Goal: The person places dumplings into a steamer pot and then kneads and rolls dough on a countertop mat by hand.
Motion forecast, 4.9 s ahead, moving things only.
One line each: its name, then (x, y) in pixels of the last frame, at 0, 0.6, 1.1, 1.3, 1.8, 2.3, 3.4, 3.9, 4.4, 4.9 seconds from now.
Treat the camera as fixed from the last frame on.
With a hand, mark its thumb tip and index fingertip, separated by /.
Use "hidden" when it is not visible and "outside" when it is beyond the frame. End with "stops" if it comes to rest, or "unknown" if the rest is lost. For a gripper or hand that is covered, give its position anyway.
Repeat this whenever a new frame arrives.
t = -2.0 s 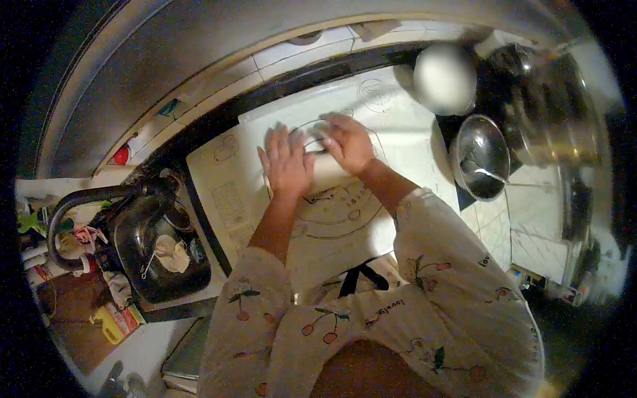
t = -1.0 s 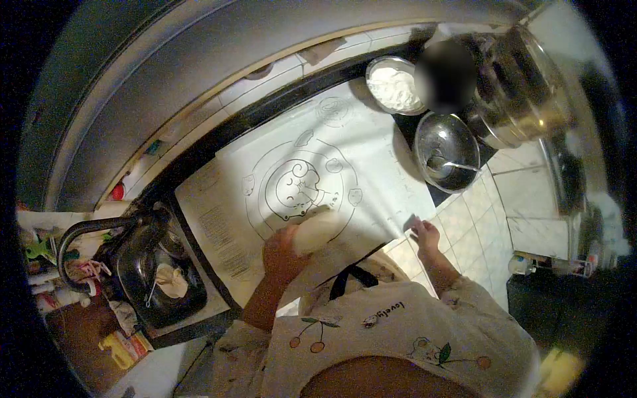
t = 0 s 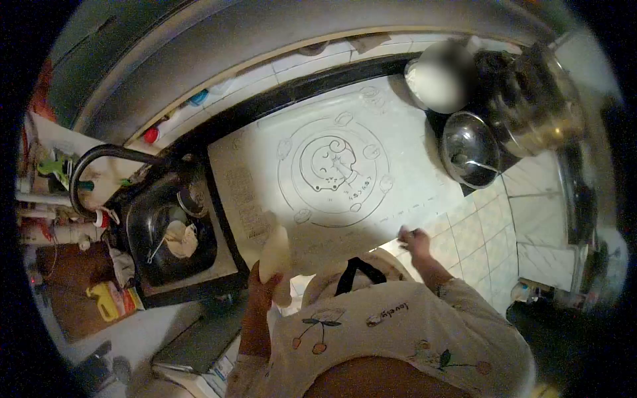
white dough log: (276, 260) (281, 286) (278, 276) (267, 278) (312, 211) (331, 176) (326, 178) (319, 179) (321, 155) (321, 190)
left hand: (280, 275)/(268, 260) (266, 293)/(279, 279) (259, 275)/(274, 264) (266, 285)/(264, 268) (313, 236)/(296, 204) (334, 176)/(317, 157) (337, 187)/(320, 151) (333, 184)/(317, 163) (315, 139)/(306, 136) (324, 203)/(308, 186)
right hand: (404, 226)/(401, 232) (424, 84)/(427, 86) (359, 157)/(352, 140) (323, 163)/(334, 136) (365, 182)/(374, 157) (338, 173)/(335, 152) (337, 174)/(329, 159) (330, 178)/(328, 162) (326, 130)/(331, 134) (333, 193)/(329, 182)

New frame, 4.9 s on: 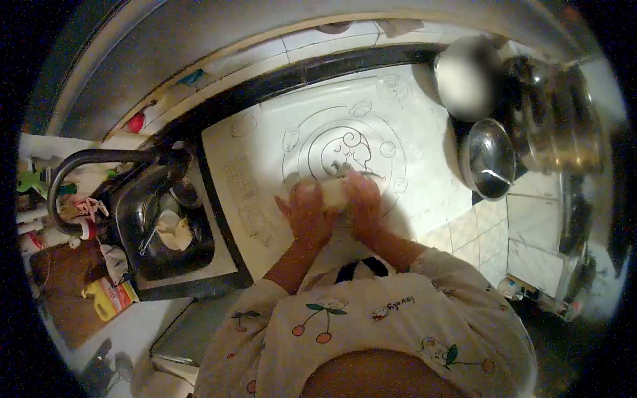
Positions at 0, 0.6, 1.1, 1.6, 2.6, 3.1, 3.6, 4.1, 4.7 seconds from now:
white dough log: (333, 194) (328, 170) (329, 170) (337, 205) (332, 152) (337, 177) (342, 224) (344, 211) (346, 194)
left hand: (336, 207)/(318, 187) (323, 175)/(311, 147) (305, 173)/(294, 159) (352, 235)/(334, 207) (340, 159)/(328, 131) (352, 208)/(338, 176) (356, 227)/(347, 199) (350, 227)/(344, 202) (353, 208)/(345, 181)
right hand: (348, 199)/(344, 186) (341, 161)/(336, 141) (352, 142)/(357, 135) (339, 227)/(341, 200) (326, 150)/(326, 127) (341, 212)/(341, 188) (332, 233)/(333, 200) (347, 229)/(349, 203) (350, 201)/(349, 177)

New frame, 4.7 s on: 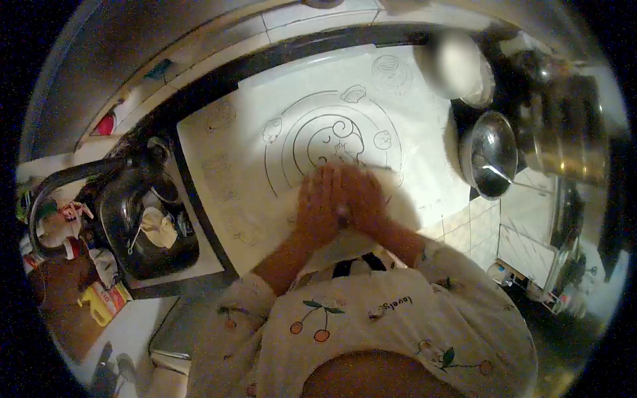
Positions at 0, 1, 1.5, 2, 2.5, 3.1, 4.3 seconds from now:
white dough log: (335, 191) (336, 182) (337, 162) (335, 152) (334, 157) (334, 186) (333, 165)
left hand: (342, 206)/(334, 177) (343, 184)/(336, 152) (347, 165)/(329, 124) (319, 145)/(293, 119) (302, 157)/(281, 132) (367, 213)/(360, 183) (349, 182)/(340, 148)
right hand: (340, 198)/(339, 171) (335, 181)/(339, 150) (343, 139)/(343, 119) (366, 123)/(364, 106) (376, 136)/(374, 115) (337, 201)/(344, 170) (339, 183)/(345, 149)

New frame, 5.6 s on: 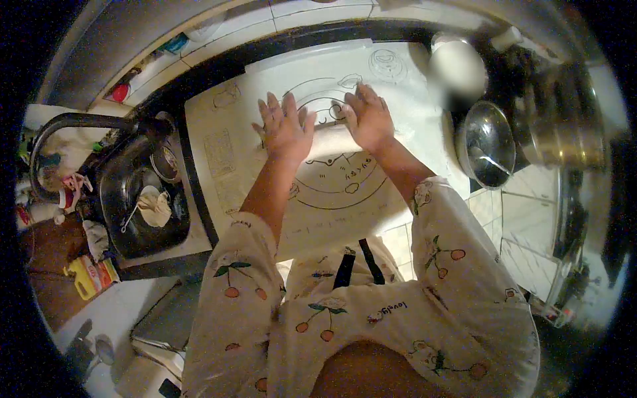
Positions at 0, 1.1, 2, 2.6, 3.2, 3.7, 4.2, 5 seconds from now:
white dough log: (328, 141) (330, 185) (329, 146) (333, 189) (329, 155) (333, 137) (338, 183) (337, 157)
left hand: (315, 117)/(290, 96) (349, 230)/(335, 197) (341, 153)/(334, 121) (347, 213)/(339, 180) (336, 149)/(325, 125) (328, 120)/(309, 92) (361, 213)/(355, 182) (342, 171)/(333, 134)
right hand: (345, 110)/(350, 93) (347, 215)/(353, 186) (324, 151)/(333, 118) (341, 209)/(343, 179) (337, 137)/(339, 120) (343, 104)/(352, 85) (335, 207)/(341, 173) (334, 165)/(336, 133)

